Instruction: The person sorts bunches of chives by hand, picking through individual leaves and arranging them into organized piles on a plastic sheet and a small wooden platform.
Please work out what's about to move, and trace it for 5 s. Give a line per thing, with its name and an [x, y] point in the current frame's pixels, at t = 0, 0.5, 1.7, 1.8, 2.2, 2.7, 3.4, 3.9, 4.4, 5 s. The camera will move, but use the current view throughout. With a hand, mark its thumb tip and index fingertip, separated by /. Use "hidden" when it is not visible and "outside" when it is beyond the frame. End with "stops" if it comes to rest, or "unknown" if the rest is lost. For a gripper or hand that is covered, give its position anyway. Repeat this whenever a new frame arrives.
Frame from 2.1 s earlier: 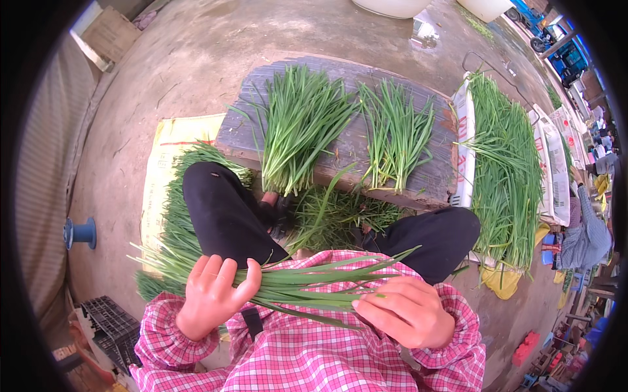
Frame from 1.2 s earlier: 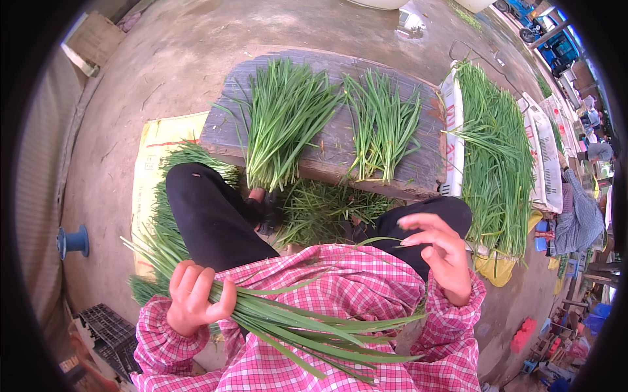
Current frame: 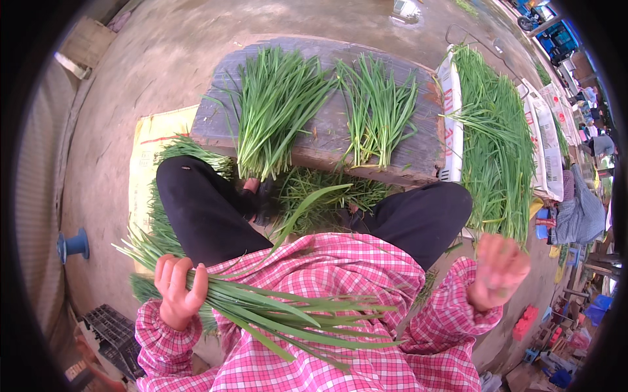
small handful of chives: [245, 303] [256, 278] [183, 216] [180, 223] [162, 237] [141, 265] [144, 321] [148, 338] [154, 332] [141, 295]
left hand: [200, 271]/[201, 265] [210, 260]/[211, 240] [167, 200]/[176, 180] [162, 207]/[168, 186] [148, 236]/[159, 219] [167, 293]/[184, 268] [177, 366]/[201, 346] [178, 383]/[214, 375] [187, 377]/[226, 367] [132, 339]/[152, 323]
right hand: [488, 296]/[498, 288] [348, 225]/[339, 208] [406, 244]/[405, 236] [361, 231]/[349, 220] [290, 294]/[287, 271] [289, 274]/[287, 266] [295, 288]/[288, 277] [285, 310]/[278, 300] [286, 302]/[284, 294] [365, 261]/[361, 256]

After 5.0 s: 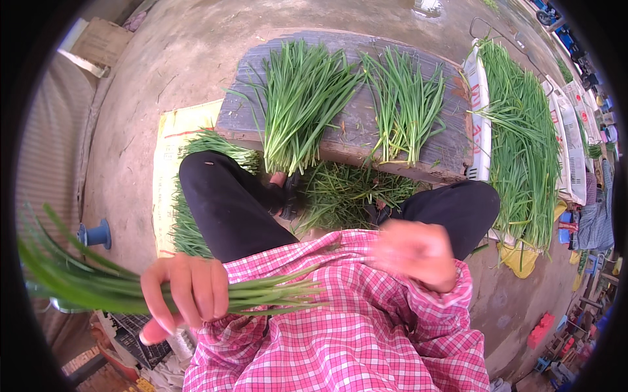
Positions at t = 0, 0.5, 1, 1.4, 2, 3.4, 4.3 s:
small handful of chives: [157, 294] [184, 266] [174, 313] [181, 326] [190, 325] [320, 66] [290, 77]
left hand: [146, 336]/[167, 322] [137, 272]/[160, 276] [177, 361]/[215, 347] [203, 371]/[242, 356] [222, 364]/[262, 342] [343, 91]/[343, 96] [285, 94]/[269, 87]
right hand: [391, 262]/[386, 257] [343, 268]/[342, 255] [312, 285]/[313, 273] [306, 275]/[309, 261] [308, 274]/[307, 262] [386, 199]/[382, 192] [376, 201]/[373, 196]

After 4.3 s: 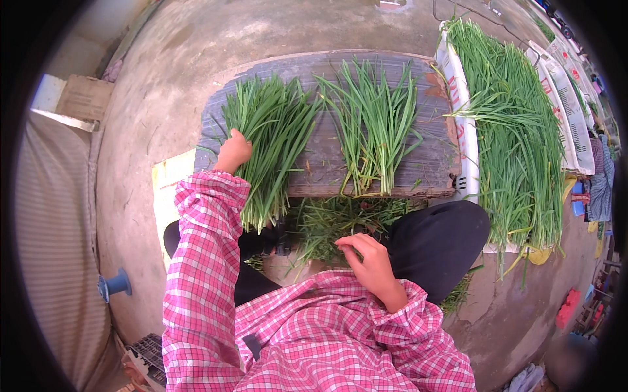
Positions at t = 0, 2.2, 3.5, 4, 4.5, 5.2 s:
large bunch of chives: [273, 147] [268, 150] [280, 162] [282, 163] [282, 178] [255, 132]
left hand: [249, 141]/[233, 137] [234, 175]/[239, 188] [272, 191]/[288, 192] [273, 185]/[285, 182] [284, 208]/[288, 202] [287, 209]/[268, 176]
right hand: [346, 248]/[342, 243] [285, 177]/[293, 188] [283, 196]/[284, 200] [285, 198]/[282, 197] [293, 216]/[287, 205] [267, 199]/[268, 174]

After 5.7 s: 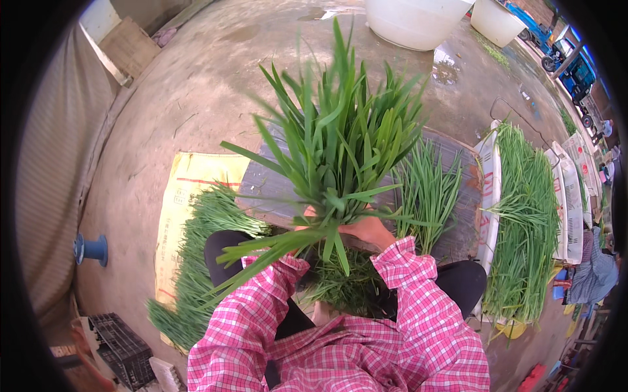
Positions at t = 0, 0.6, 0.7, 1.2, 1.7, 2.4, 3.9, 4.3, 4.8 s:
large bunch of chives: [339, 162] [338, 152] [335, 175] [337, 200] [338, 202] stops
left hand: [339, 236]/[337, 226] [347, 231]/[348, 205] [343, 229]/[343, 207] [341, 230]/[339, 218] [339, 236]/[340, 219] [336, 238]/[336, 217] [339, 238]/[337, 216] [339, 236]/[336, 218] [338, 237]/[337, 222]
right hand: [334, 232]/[338, 202] [333, 220]/[336, 191] [331, 216]/[330, 205] [335, 246]/[332, 230] [344, 248]/[339, 230] [348, 253]/[345, 233] [348, 258]/[355, 234] [351, 255]/[354, 230] [350, 250]/[347, 234]

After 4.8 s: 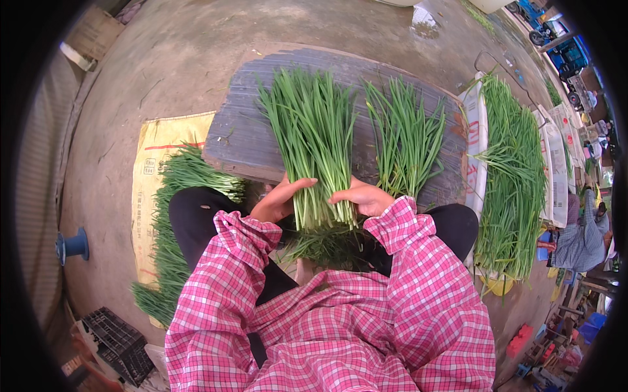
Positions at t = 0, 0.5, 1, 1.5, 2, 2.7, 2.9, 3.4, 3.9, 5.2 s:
large bunch of chives: [317, 147] [319, 148] [317, 150] [319, 148] [320, 149] [319, 149] [319, 149] [318, 149] [317, 148] [445, 111]
left hand: [315, 183]/[312, 168] [311, 179]/[316, 177] [313, 183]/[308, 170] [311, 181]/[313, 175] [309, 181]/[320, 185] [316, 189]/[312, 181] [315, 189]/[316, 184] [321, 205]/[312, 180] [323, 208]/[306, 176] [313, 198]/[291, 165]
right hand: [329, 197]/[324, 181] [336, 198]/[328, 182] [326, 206]/[322, 181] [336, 198]/[329, 181] [336, 200]/[331, 185] [333, 200]/[330, 184] [331, 199]/[329, 189] [329, 200]/[323, 189] [328, 199]/[325, 188] [464, 192]/[452, 173]

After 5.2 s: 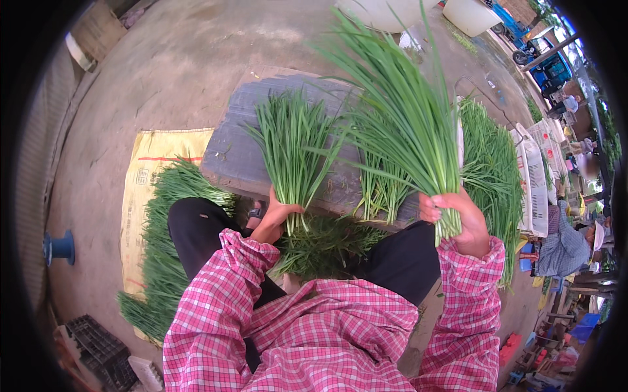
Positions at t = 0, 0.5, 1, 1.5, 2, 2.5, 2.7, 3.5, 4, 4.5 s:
large bunch of chives: [417, 132] [429, 162] [434, 162] [337, 171] [273, 177] [271, 160] [269, 147] [355, 155] [352, 163] [422, 133]
medium bunch of chives: [292, 157] [297, 161] [334, 144] stops
left hand: [301, 212]/[282, 183] [305, 201]/[278, 185] [273, 194]/[270, 193] [344, 283]/[338, 223] [341, 256]/[332, 222] [333, 236]/[332, 224] [336, 223]/[333, 211] [348, 191]/[348, 180] [344, 199]/[342, 189] [376, 180]/[368, 157]
right hand: [434, 198]/[424, 183] [421, 269]/[406, 252] [420, 284]/[406, 271] [353, 283]/[348, 240] [322, 273]/[333, 241] [312, 272]/[330, 228] [341, 263]/[361, 197] [345, 194]/[345, 184] [344, 190]/[353, 168] [358, 168]/[366, 149]

